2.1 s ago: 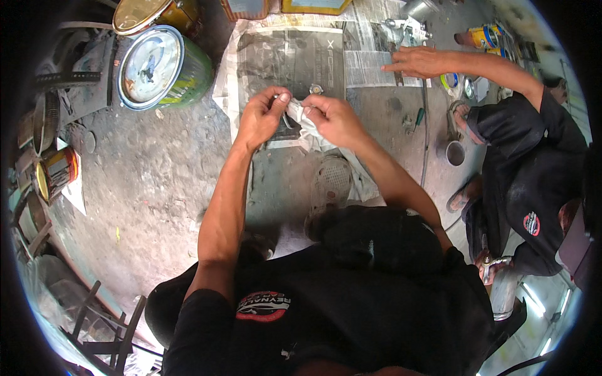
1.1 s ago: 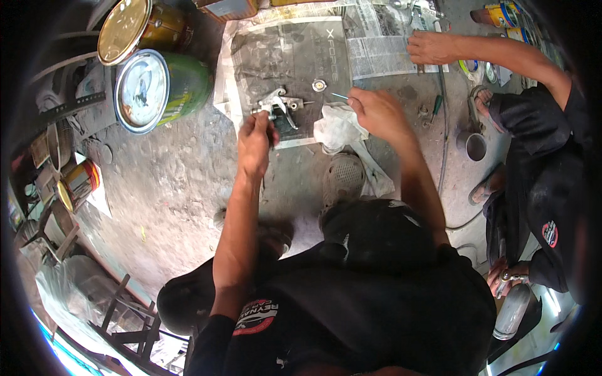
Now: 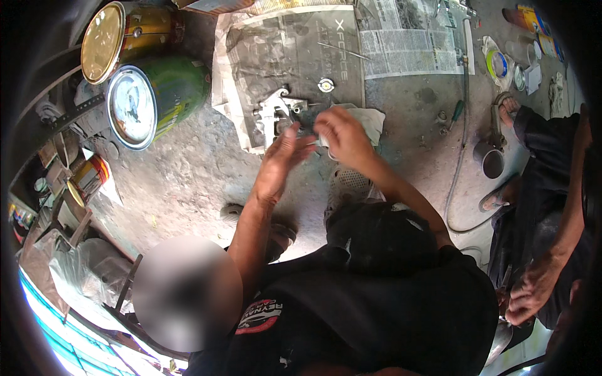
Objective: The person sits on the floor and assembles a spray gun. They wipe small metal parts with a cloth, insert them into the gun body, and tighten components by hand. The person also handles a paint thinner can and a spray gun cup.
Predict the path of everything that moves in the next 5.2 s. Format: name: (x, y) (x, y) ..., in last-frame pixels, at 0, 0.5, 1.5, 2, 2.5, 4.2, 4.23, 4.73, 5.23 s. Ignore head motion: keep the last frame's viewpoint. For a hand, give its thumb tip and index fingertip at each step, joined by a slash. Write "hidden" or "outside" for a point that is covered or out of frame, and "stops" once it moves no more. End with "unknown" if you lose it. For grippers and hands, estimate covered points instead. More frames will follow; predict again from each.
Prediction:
silver spray gun body: (276, 110) (278, 108) (280, 129) (277, 119) (276, 112) (280, 120) (280, 120) (279, 120) (281, 128)
small metal fluid nozzle: (309, 113) (331, 103) (323, 102) (320, 108) (330, 105) (317, 118) (317, 117) (312, 117) (319, 126)
left hand: (284, 130)/(292, 126) (290, 128)/(255, 121) (269, 130)/(272, 115) (287, 138)/(264, 111) (287, 138)/(255, 113) (282, 148)/(252, 118) (282, 148)/(252, 118) (280, 150)/(253, 122) (284, 154)/(250, 122)
right hand: (320, 127)/(319, 119) (332, 107)/(328, 98) (322, 110)/(321, 95) (326, 113)/(324, 99) (335, 109)/(333, 96) (312, 126)/(315, 107) (312, 128)/(315, 108) (316, 125)/(315, 112) (320, 120)/(329, 128)

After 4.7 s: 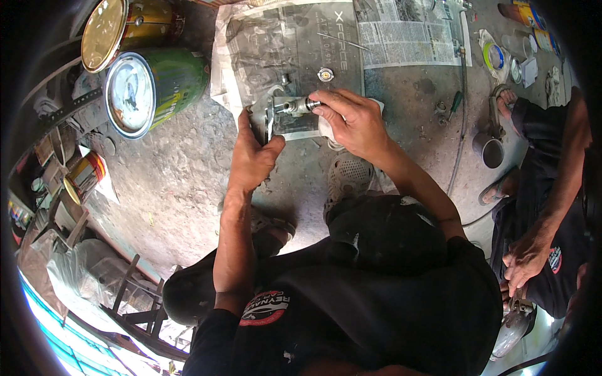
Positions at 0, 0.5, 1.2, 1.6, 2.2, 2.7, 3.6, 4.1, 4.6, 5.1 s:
silver spray gun body: (278, 110) (281, 117) (283, 116) (285, 120) (286, 124) (288, 115) (276, 122) (278, 119) stops
small metal fluid nozzle: (313, 103) (319, 113) (316, 111) (317, 113) (319, 117) (328, 120) (311, 122) (314, 124) (320, 128) (313, 135)
left hand: (280, 138)/(252, 111) (284, 143)/(249, 111) (285, 144)/(257, 119) (289, 145)/(259, 121) (288, 149)/(257, 127) (282, 139)/(248, 104) (274, 145)/(243, 114) (275, 142)/(244, 106) (281, 139)/(254, 100) (275, 141)/(256, 101)
right hand: (317, 111)/(316, 98) (321, 107)/(329, 116) (321, 110)/(323, 104) (316, 105)/(327, 112) (324, 119)/(326, 110) (329, 104)/(338, 129) (309, 131)/(319, 114) (310, 131)/(321, 120) (319, 139)/(334, 132) (312, 141)/(325, 135)

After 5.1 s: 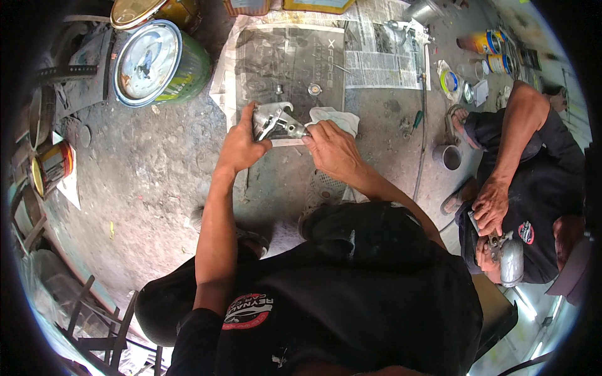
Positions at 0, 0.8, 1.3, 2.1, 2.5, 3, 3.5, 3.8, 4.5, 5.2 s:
silver spray gun body: (275, 120) (282, 122) (253, 115) (268, 117) (271, 120) (275, 128) (278, 128) (278, 129) (275, 125) (288, 139)
small metal fluid nozzle: (306, 133) (311, 126) (303, 120) (289, 110) (287, 113) hidden hidden hidden hidden hidden
flat rusty wrench: hidden hidden (380, 74) (357, 76) (302, 104) (304, 122) (308, 123) (303, 132) (305, 119) (310, 121)
left hand: (267, 140)/(254, 102) (285, 142)/(262, 112) (269, 131)/(272, 105) (279, 124)/(255, 109) (287, 129)/(264, 116) (289, 139)/(273, 126) (293, 136)/(269, 124) (291, 138)/(265, 124) (287, 131)/(279, 123) (307, 138)/(285, 141)
right hand: (306, 137)/(315, 135) (372, 138)/(372, 136) (393, 88)/(389, 73) (357, 86)/(355, 69) (314, 127)/(307, 96) (313, 136)/(296, 105) (314, 135)/(293, 112) (314, 129)/(291, 114) (309, 129)/(308, 112) (315, 125)/(314, 129)

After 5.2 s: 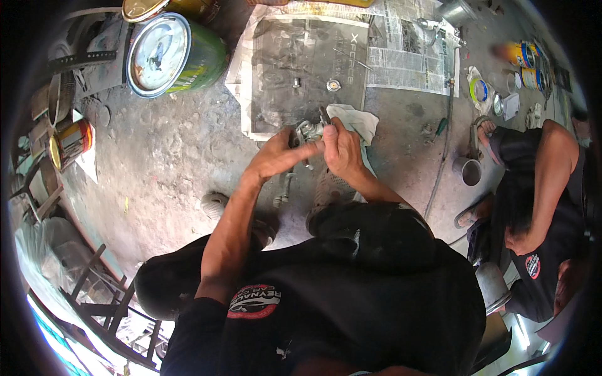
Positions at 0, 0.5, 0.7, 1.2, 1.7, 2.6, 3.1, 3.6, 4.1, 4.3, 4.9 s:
silver spray gun body: (300, 137) (293, 125) (295, 121) (290, 121) (276, 125) (266, 116) (276, 99) (293, 110) (313, 105) (322, 114) (327, 107)
flat rusty wrench: (325, 119) (309, 104) (313, 100) hidden hidden (392, 73) stops
left hand: (317, 139)/(298, 138) (285, 97)/(282, 113) (289, 96)/(282, 112) (288, 91)/(283, 99) (276, 84)/(265, 102) (253, 87)/(263, 88) (268, 74)/(277, 79) (278, 90)/(281, 88) (298, 88)/(306, 98) (315, 97)/(316, 104) (295, 80)/(311, 89)
right hand: (327, 126)/(328, 128) (311, 111)/(313, 116) (312, 105)/(314, 115) (308, 105)/(312, 112) (338, 91)/(343, 93) (357, 115)/(361, 110) (429, 243)/(444, 239) (371, 171)/(381, 160) (321, 129)/(335, 105) (320, 129)/(338, 104) (321, 129)/(335, 111)

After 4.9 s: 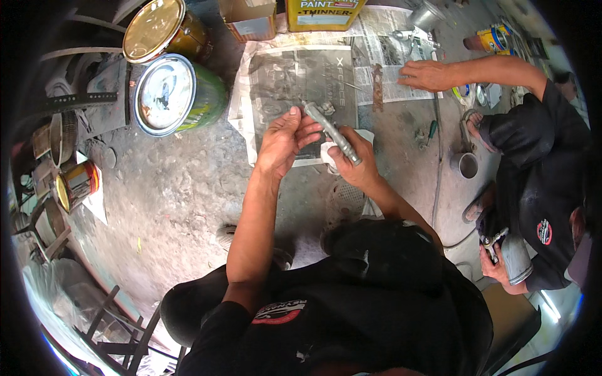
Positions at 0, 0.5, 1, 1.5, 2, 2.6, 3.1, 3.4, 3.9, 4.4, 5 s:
silver spray gun body: (326, 129) (320, 134) (322, 136) (268, 164) (287, 170) (288, 170) (288, 165) (288, 165) (290, 169) (287, 173) (289, 178)
round metal air cap: (326, 108) (326, 108) (326, 108) (325, 108) (322, 131) (322, 146) (319, 140) (320, 144) (320, 147) (319, 152) (320, 161)
left hand: (294, 108)/(309, 114) (283, 110)/(285, 109) (314, 139)/(319, 142) (263, 151)/(263, 154) (294, 160)/(291, 156) (297, 164)/(293, 162) (299, 161)/(289, 159) (301, 162)/(289, 158) (302, 167)/(293, 164) (298, 168)/(292, 166) (301, 173)/(294, 169)
right hand: (324, 149)/(334, 131) (319, 156)/(328, 132) (330, 166)/(334, 138) (324, 117)/(325, 104) (327, 135)/(316, 125) (323, 154)/(311, 138) (322, 148)/(309, 135) (323, 148)/(312, 135) (320, 151)/(314, 147) (318, 163)/(307, 146) (312, 148)/(327, 164)

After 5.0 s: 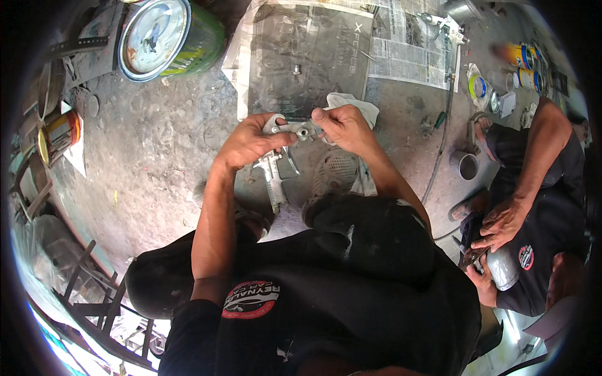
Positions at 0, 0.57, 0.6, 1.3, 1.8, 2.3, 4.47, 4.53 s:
silver spray gun body: (280, 141) (281, 140) (281, 139) (272, 147) (268, 138) (278, 119) (355, 105) (352, 97)
round metal air cap: (318, 128) (313, 108) (312, 107) (307, 109) (461, 71) hidden hidden hidden
left hand: (294, 138)/(288, 132) (291, 126)/(288, 123) (290, 124)/(288, 122) (281, 124)/(283, 122) (272, 114)/(272, 112) (259, 98)/(276, 105) (264, 91)/(265, 91) (290, 99)/(284, 91)
right hand: (312, 112)/(324, 132) (318, 109)/(308, 99) (318, 108)/(309, 96) (308, 115)/(301, 105) (446, 70)/(460, 66) (404, 71)/(420, 65) (359, 95)/(342, 105) (354, 97)/(343, 103)

